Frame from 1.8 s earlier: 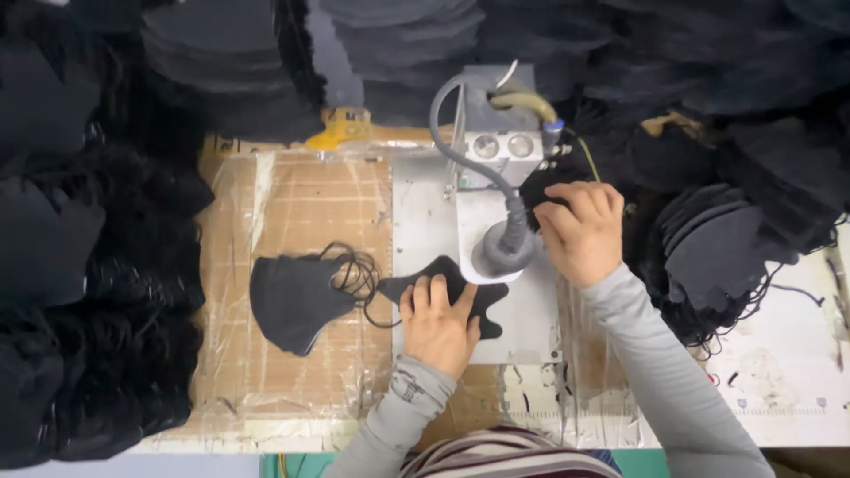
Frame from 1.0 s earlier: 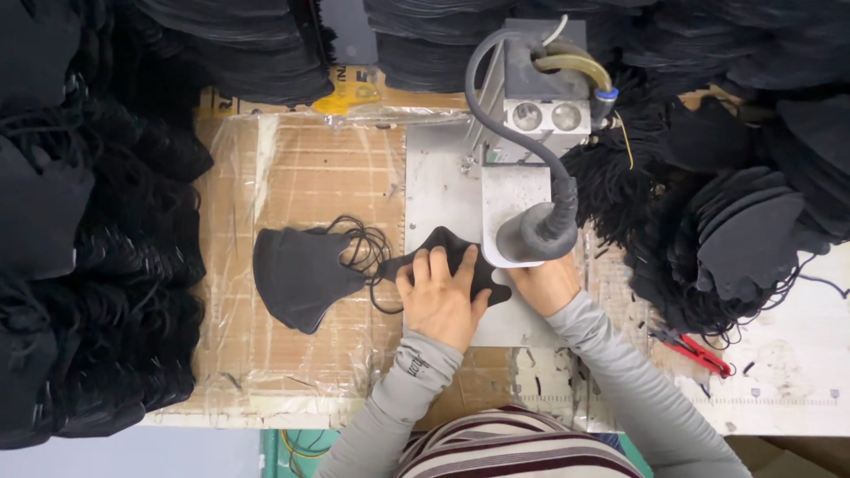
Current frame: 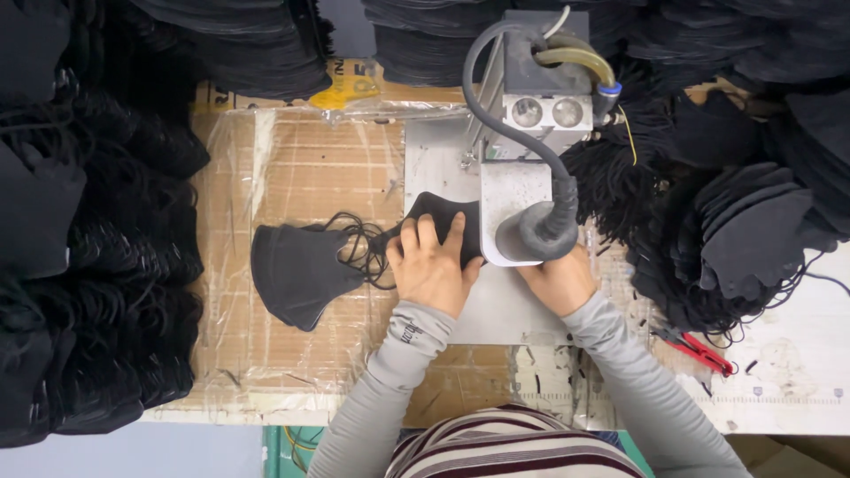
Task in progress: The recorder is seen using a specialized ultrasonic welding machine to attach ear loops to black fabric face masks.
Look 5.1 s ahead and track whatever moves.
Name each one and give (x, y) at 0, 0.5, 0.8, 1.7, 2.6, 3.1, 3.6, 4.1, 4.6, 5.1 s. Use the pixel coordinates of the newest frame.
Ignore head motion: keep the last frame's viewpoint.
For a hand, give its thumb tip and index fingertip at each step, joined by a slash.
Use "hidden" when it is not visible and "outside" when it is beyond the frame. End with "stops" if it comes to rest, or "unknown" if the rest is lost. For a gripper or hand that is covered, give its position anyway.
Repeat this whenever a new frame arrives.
black fabric face mask: (445, 231) (442, 229) (443, 251) (307, 274) stops
black fabric face mask: (754, 242) (754, 242) (754, 242) (589, 340) (481, 285) (454, 258) (449, 256) (444, 238) (444, 229) (442, 228)
black fabric face mask: hidden hidden hidden (582, 350) (531, 362) stops
left hand: (479, 262)/(458, 213) (477, 259)/(454, 212) (454, 277)/(440, 235) (516, 368)/(506, 323) (483, 315)/(477, 283) (481, 286)/(486, 250) (490, 287)/(482, 245) (483, 271)/(470, 227) (484, 261)/(469, 217) (483, 260)/(469, 214)
right hand: (517, 256)/(522, 235) (513, 252)/(514, 233) (648, 264)/(665, 253) (600, 345)/(607, 340) (595, 146)/(596, 139) (525, 250)/(524, 234) (512, 243)/(510, 228) (547, 288)/(535, 280) (510, 255)/(514, 231) (510, 247)/(515, 235)

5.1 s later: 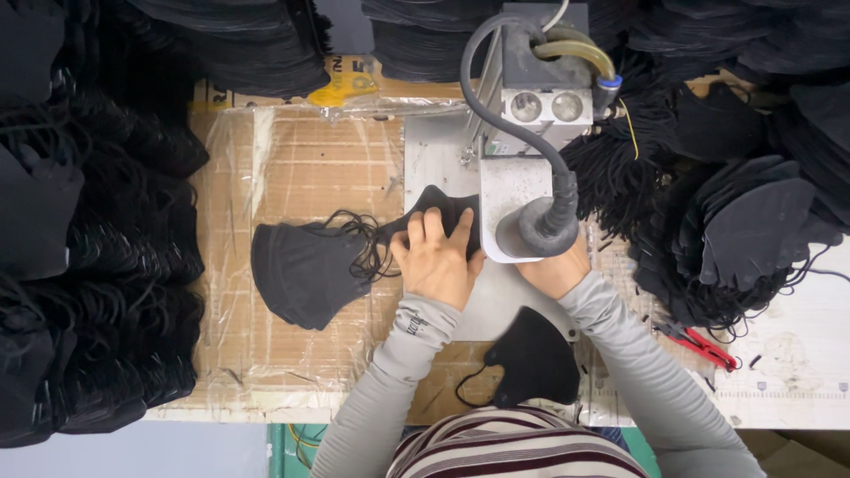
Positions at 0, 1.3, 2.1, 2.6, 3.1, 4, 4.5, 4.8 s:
black fabric face mask: (442, 223) (316, 257) (380, 294) (334, 258) (312, 265) stops
black fabric face mask: (534, 358) (534, 358) (534, 358) (534, 358) (537, 356) (529, 295) (542, 286) (501, 276)
black elastic ear loop: hidden hidden (480, 318) (417, 259) hidden hidden hidden hidden
left hand: (483, 255)/(469, 210) (307, 278)/(292, 244) (353, 320)/(342, 280) (326, 281)/(317, 244) (517, 331)/(500, 309) (522, 322)/(532, 295) (489, 315)/(493, 304) (497, 316)/(493, 284)
right hand: (511, 242)/(516, 230) (557, 334)/(566, 309) (498, 321)/(486, 285) (563, 339)/(558, 304) (560, 330)/(571, 325) (549, 320)/(551, 306) (583, 307)/(586, 298) (573, 161)/(571, 151)

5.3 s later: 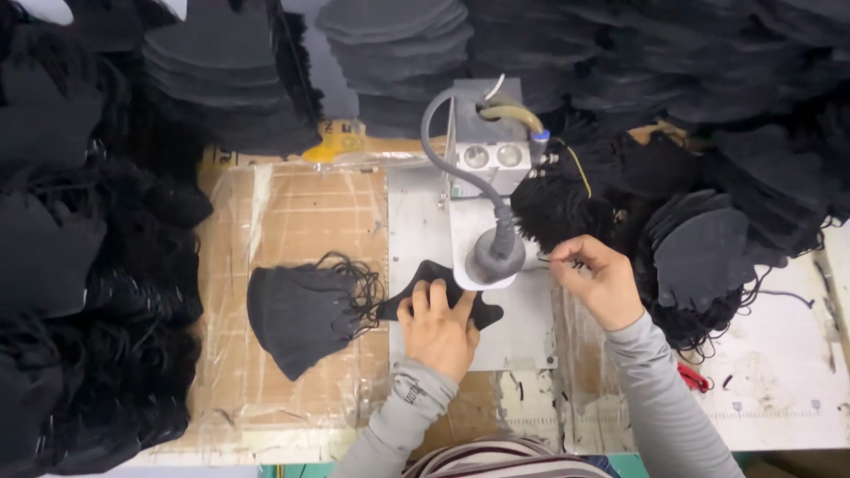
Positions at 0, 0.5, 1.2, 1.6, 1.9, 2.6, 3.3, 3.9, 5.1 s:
black fabric face mask: (441, 297) (438, 287) (435, 283) (430, 263) (429, 261) (423, 253) (298, 292) (298, 311) (298, 311)
black fabric face mask: (703, 258) (703, 258) (703, 258) (703, 258) (703, 258) (703, 258) (729, 238) (503, 363) (444, 302)
black elastic ear loop: (545, 259) hidden hidden hidden hidden hidden (374, 272) (380, 280) (380, 280)
left hand: (471, 326)/(472, 282) (474, 319)/(468, 277) (469, 313)/(462, 270) (466, 291)/(455, 249) (465, 290)/(454, 248) (454, 286)/(449, 243) (306, 314)/(272, 284) (471, 382)/(481, 367) (480, 328)/(470, 283)
right hand: (556, 267)/(557, 259) (499, 276)/(501, 262) (510, 289)/(507, 273) (506, 290)/(505, 269) (500, 280)/(502, 258) (494, 277)/(494, 263) (711, 279)/(719, 272) (541, 379)/(548, 371) (509, 283)/(509, 274)

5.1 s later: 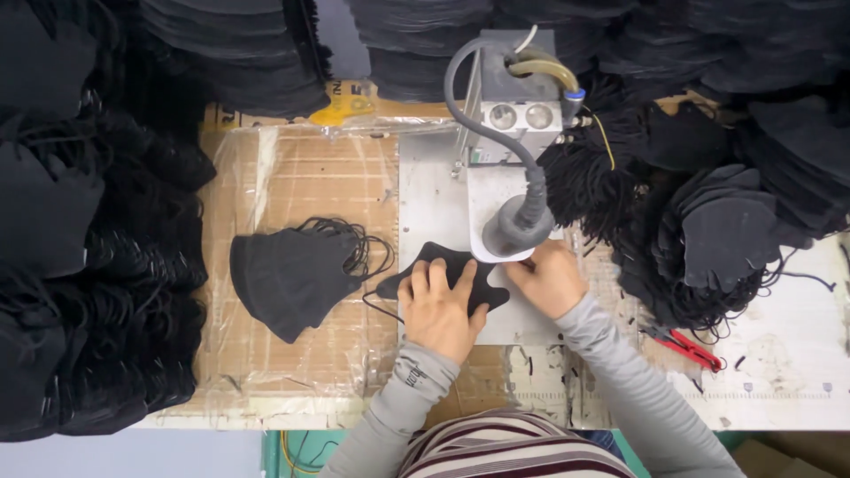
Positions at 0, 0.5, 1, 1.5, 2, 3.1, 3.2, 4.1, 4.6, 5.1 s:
black fabric face mask: (445, 280) (442, 275) (434, 254) (433, 248) (432, 246) (302, 289) (299, 289) (296, 282) stops
black fabric face mask: (732, 239) (732, 239) (732, 239) (732, 239) (732, 239) (732, 239) (732, 239) (522, 314) (455, 282) (445, 271)
black elastic ear loop: (526, 264) (530, 266) (534, 268) (538, 271) hidden (399, 282) (392, 284) (374, 285) (374, 285) hidden
left hand: (481, 307)/(473, 261) (482, 303)/(468, 256) (472, 280)/(456, 234) (471, 276)/(452, 230) (470, 273)/(450, 228) (316, 303)/(301, 266) (304, 303)/(286, 270) (479, 347)/(485, 335) (481, 312)/(469, 274) (481, 306)/(471, 263)
right hand: (511, 262)/(512, 252) (495, 254)/(502, 238) (531, 287)/(514, 280) (518, 271)/(513, 261) (511, 255)/(511, 239) (691, 273)/(724, 268) (697, 268)/(721, 265) (560, 326)/(568, 314) (549, 189)/(548, 184) (507, 260)/(507, 249)

